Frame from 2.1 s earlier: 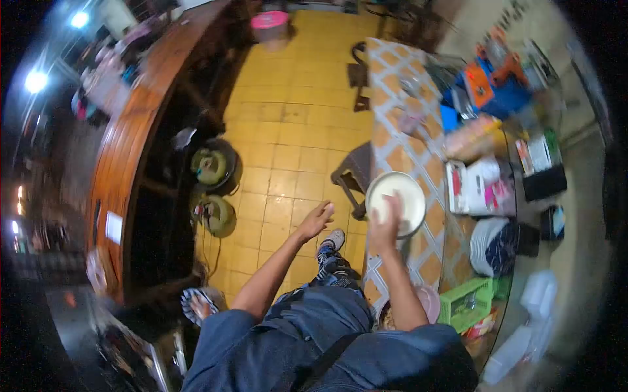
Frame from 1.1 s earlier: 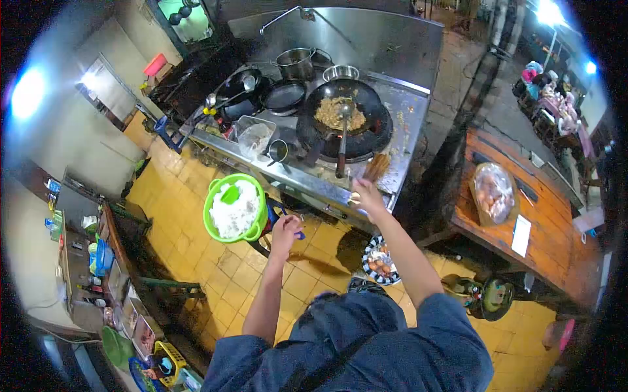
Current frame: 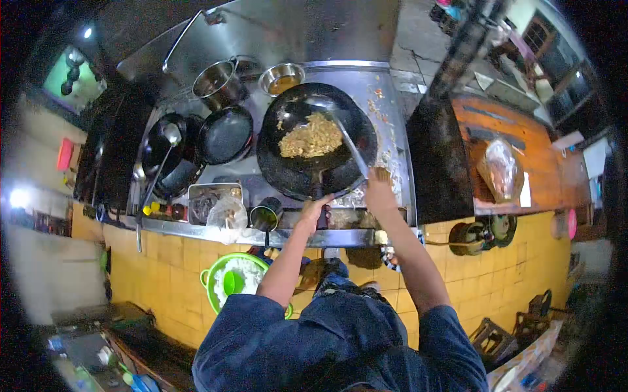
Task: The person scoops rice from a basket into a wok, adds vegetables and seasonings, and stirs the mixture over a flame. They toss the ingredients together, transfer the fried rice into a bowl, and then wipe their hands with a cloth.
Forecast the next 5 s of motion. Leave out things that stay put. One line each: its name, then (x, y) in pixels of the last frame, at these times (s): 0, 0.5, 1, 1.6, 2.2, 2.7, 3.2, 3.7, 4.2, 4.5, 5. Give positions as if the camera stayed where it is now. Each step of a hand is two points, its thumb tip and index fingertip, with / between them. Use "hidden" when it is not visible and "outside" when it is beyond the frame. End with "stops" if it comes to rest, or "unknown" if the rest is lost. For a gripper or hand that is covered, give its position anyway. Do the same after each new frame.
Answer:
black wok with long handle: (316, 137) (373, 170) (494, 259) (507, 350) (514, 357) (517, 348) (516, 352) (516, 354) (521, 353) (520, 353) (522, 347)
long steel ladle with dark grip: (350, 145) (416, 219) (498, 322) (499, 384) (499, 391) outside outside outside outside (501, 385) (496, 391)
left hand: (331, 196)/(330, 204) (357, 299)/(354, 295) (435, 313)/(438, 304) (490, 344)/(492, 340) (502, 358)/(504, 353) (502, 360)/(506, 355) (502, 363)/(506, 357) (503, 359)/(508, 355) (508, 360)/(512, 355) (504, 361)/(508, 354) (503, 361)/(508, 354)
right hand: (369, 185)/(371, 173) (428, 291)/(436, 276) (449, 365)/(466, 359) outside outside outside outside outside outside stops

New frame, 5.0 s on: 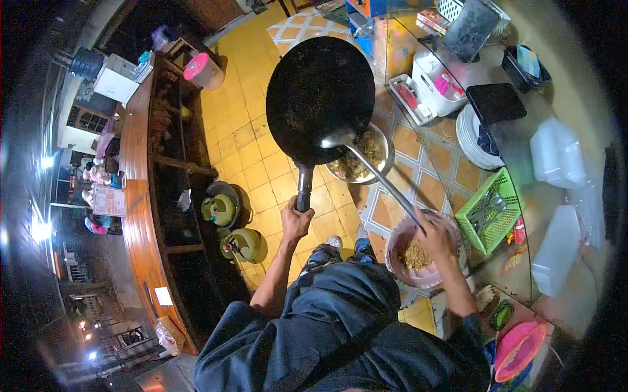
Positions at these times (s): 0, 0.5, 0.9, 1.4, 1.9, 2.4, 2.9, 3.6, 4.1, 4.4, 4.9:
black wok with long handle: (320, 101) (310, 100) (308, 101) (282, 111) (206, 296) outside (228, 387) (224, 384) stops
long steel ladle with dark grip: (373, 171) (398, 184) (394, 183) (409, 182) (211, 339) outside outside outside outside outside outside
left hand: (311, 211)/(302, 202) (307, 211)/(299, 207) (305, 213)/(296, 209) (290, 226)/(284, 221) (259, 364)/(256, 364) outside outside outside (293, 363)/(293, 360) (297, 369)/(299, 368) (292, 374)/(293, 372)
right hand: (418, 228)/(416, 206) (434, 235)/(436, 216) (435, 232)/(436, 213) (439, 245)/(441, 226) (291, 335)/(284, 323) (208, 385)/(205, 379) outside outside outside outside outside

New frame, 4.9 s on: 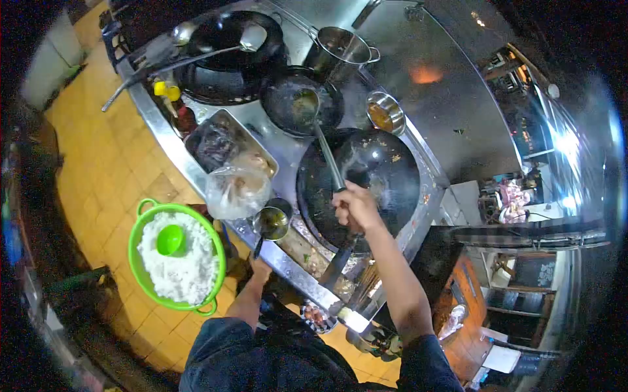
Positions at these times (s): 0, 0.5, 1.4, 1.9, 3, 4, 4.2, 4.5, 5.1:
long steel ladle with dark grip: (327, 155) (431, 257) (372, 104) (372, 104) hidden hidden hidden hidden hidden
left hand: (269, 252)/(269, 253) (263, 303)/(263, 298) (290, 108)/(287, 112) (286, 101)/(288, 101) (352, 384)/(352, 381) outside outside outside outside
right hand: (339, 195)/(338, 183) (402, 282)/(391, 269) (355, 179)/(360, 163) (299, 111)/(301, 113) outside outside outside outside outside

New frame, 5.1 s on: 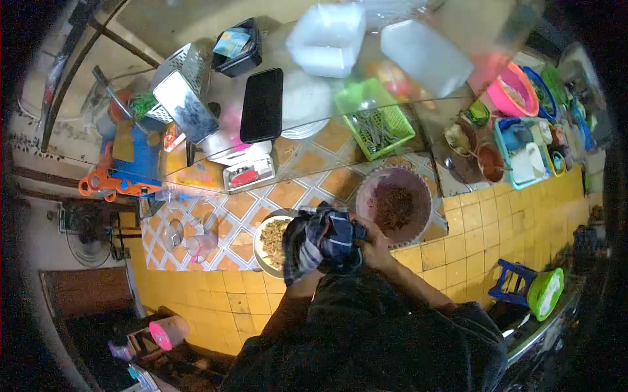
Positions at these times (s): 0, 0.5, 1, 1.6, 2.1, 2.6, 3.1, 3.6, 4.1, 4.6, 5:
dark blue checked cloth: (322, 241) (321, 233) (315, 221) (316, 213) (313, 207) (323, 193) (319, 171) (296, 126) (298, 101) stops
metal spoon: hidden hidden hidden hidden hidden hidden hidden hidden hidden (374, 136) (354, 171)
left hand: (321, 230)/(322, 217) (314, 257)/(308, 235) (290, 219)/(306, 214) (293, 190)/(309, 198) (292, 193)/(311, 178) (288, 183)/(309, 201) (301, 170)/(311, 165) (268, 112)/(282, 111) (286, 142)/(281, 136) (343, 191)/(344, 188) (335, 196)/(328, 191)
right hand: (348, 241)/(347, 217) (324, 252)/(320, 242) (305, 238)/(298, 218) (311, 226)/(316, 190) (311, 216)/(306, 199) (324, 179)/(317, 190) (318, 180)/(322, 160) (367, 136)/(365, 138) (358, 118)/(359, 114) (371, 140)/(367, 144) (357, 173)/(355, 176)

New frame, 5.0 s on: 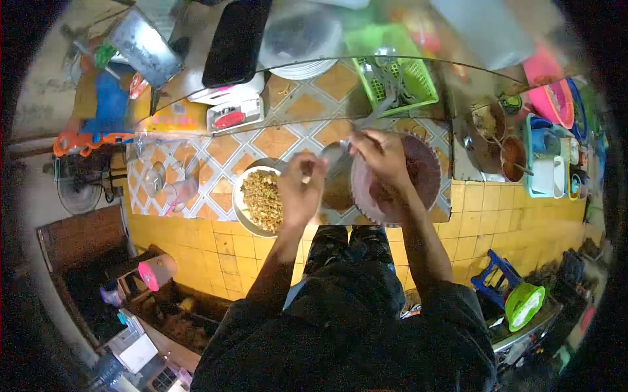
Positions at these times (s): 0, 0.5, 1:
metal spoon: (355, 132) (272, 212) (284, 202)
left hand: (325, 162)/(317, 152) (270, 201)/(270, 193) (284, 194)/(284, 188)
right hand: (358, 136)/(355, 139) (275, 214)/(278, 210) (390, 99)/(389, 92)

